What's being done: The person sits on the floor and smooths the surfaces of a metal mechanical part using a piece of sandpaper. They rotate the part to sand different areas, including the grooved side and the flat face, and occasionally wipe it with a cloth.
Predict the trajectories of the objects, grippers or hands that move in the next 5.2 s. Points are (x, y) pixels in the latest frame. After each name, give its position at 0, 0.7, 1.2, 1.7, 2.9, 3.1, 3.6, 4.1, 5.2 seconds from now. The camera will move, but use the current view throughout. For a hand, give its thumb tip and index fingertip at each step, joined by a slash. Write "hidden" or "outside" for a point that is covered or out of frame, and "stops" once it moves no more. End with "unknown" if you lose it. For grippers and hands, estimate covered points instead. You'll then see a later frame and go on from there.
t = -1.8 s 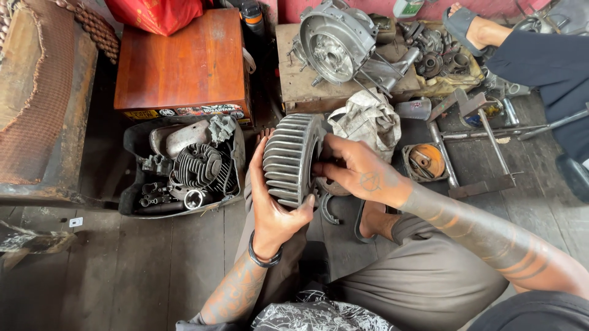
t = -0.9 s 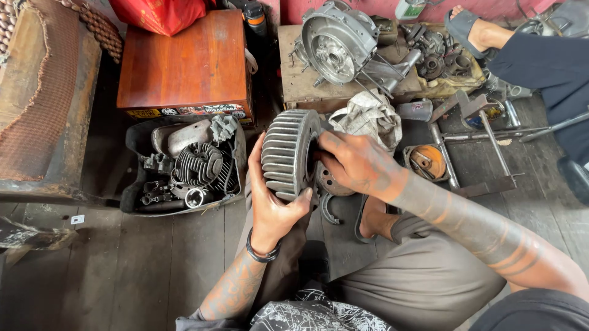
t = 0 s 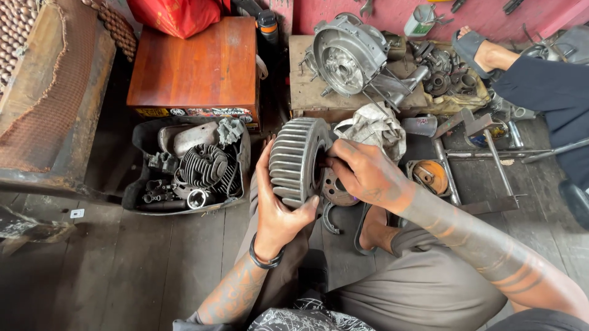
right hand: (333, 159)/(326, 159) (341, 155)/(321, 135) (338, 173)/(321, 161) (342, 157)/(326, 148) (334, 161)/(329, 163) (336, 159)/(332, 158) (337, 167)/(317, 148) (336, 160)/(317, 144) (339, 160)/(318, 142)

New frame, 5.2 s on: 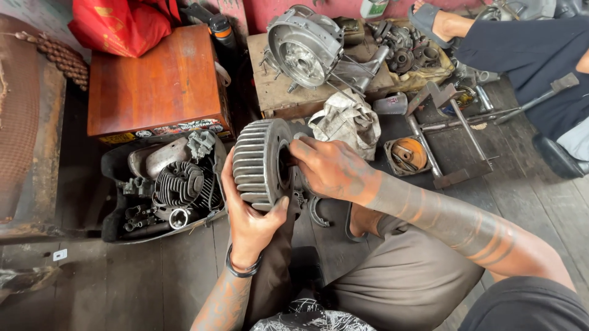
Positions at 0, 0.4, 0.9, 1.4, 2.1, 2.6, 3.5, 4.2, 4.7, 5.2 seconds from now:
folded reddish-brown sandpaper: hidden hidden (289, 165) hidden hidden (312, 137) (295, 164) (362, 110) (348, 121) (328, 156)
left hand: (288, 202)/(232, 148) (285, 201)/(232, 148) (285, 203)/(233, 149) (287, 205)/(235, 149) (288, 205)/(233, 149) (281, 202)/(235, 153) (291, 210)/(236, 153) (271, 206)/(224, 166) (259, 215)/(221, 172) (289, 213)/(235, 158)
right hand: (304, 155)/(279, 141) (307, 157)/(282, 152) (302, 168)/(277, 150) (306, 158)/(287, 152) (304, 160)/(291, 158) (319, 134)/(318, 140) (306, 166)/(302, 162) (365, 109)/(364, 96) (354, 124)/(341, 118) (323, 165)/(319, 164)

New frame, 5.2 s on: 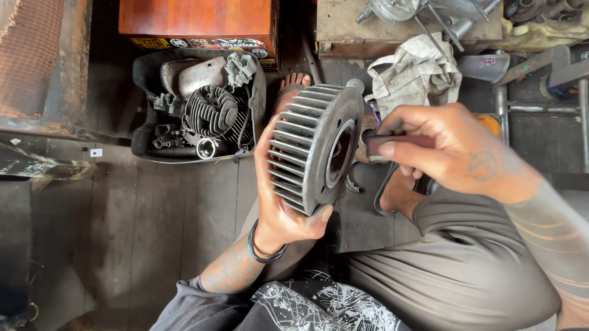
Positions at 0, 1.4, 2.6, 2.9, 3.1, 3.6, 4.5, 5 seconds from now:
folded reddish-brown sandpaper: (396, 144) (353, 140) (390, 128) (390, 130) (386, 139) (413, 141) (379, 148) (354, 144)
left hand: (331, 209)/(280, 121) (338, 200)/(280, 114) (330, 200)/(278, 116) (329, 197)/(278, 114) (334, 195)/(282, 112) (332, 196)/(280, 114) (329, 198)/(276, 115) (334, 201)/(280, 115)
right hand: (386, 154)/(379, 151) (361, 144)/(356, 137) (389, 130)/(380, 122) (387, 130)/(376, 125) (386, 133)/(378, 127) (415, 116)/(386, 113) (363, 161)/(366, 140) (355, 155)/(345, 145)

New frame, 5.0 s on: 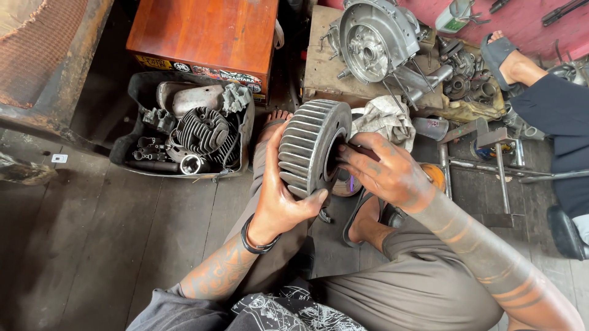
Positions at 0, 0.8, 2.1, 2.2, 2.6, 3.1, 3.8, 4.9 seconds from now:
folded reddish-brown sandpaper: (346, 152) (338, 163) (353, 175) (355, 169) (349, 161) (352, 163) (345, 167) (408, 135)
left hand: (329, 196)/(289, 120) (327, 192)/(289, 120) (328, 191)/(293, 121) (328, 192)/(292, 121) (327, 188)/(291, 120) (327, 193)/(291, 122) (327, 190)/(292, 119) (319, 189)/(286, 121)
right hand: (347, 161)/(339, 152) (357, 173)/(340, 172) (354, 180)/(345, 177) (355, 172)/(346, 171) (363, 165)/(351, 163) (359, 167)/(344, 168) (353, 174)/(341, 175) (408, 139)/(397, 126)

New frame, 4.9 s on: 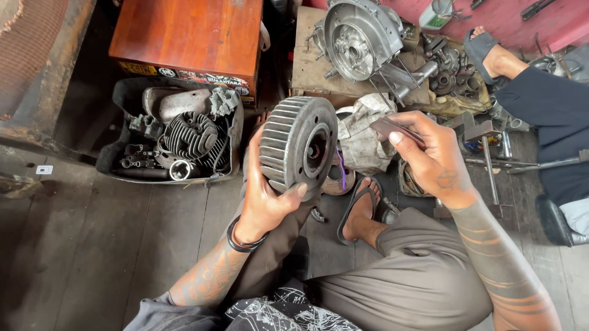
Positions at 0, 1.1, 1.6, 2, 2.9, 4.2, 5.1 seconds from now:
finned round metal flywheel: (298, 148) (306, 147) (311, 150) (316, 152) (311, 150) stops
folded reddish-brown sandpaper: (394, 131) (332, 150) (340, 159) (351, 154) (343, 159) stops
left hand: (306, 188)/(271, 120) (317, 193)/(278, 123) (321, 192)/(285, 121) (330, 200)/(291, 123) (326, 194)/(286, 121) (326, 199)/(286, 125) (319, 192)/(283, 122)
right hand: (394, 136)/(383, 122) (349, 150)/(336, 145) (358, 159)/(346, 158) (361, 153)/(350, 150) (354, 160)/(344, 160) (353, 163)/(341, 162) (352, 162)/(341, 156)

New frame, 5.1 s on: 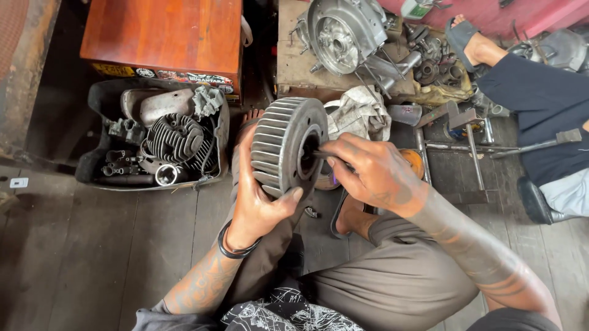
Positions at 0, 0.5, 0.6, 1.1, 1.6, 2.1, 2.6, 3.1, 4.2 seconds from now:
folded reddish-brown sandpaper: (323, 154) (316, 157) (317, 154) (321, 153) (319, 154) (321, 153) (318, 159) (311, 167) (313, 164)
right hand: (335, 159)/(323, 153) (328, 159)/(314, 155) (329, 156)/(316, 151) (331, 156)/(319, 151) (327, 159)/(319, 152) (330, 156)/(319, 154) (327, 159)/(314, 156) (321, 172)/(311, 167) (324, 166)/(312, 163)

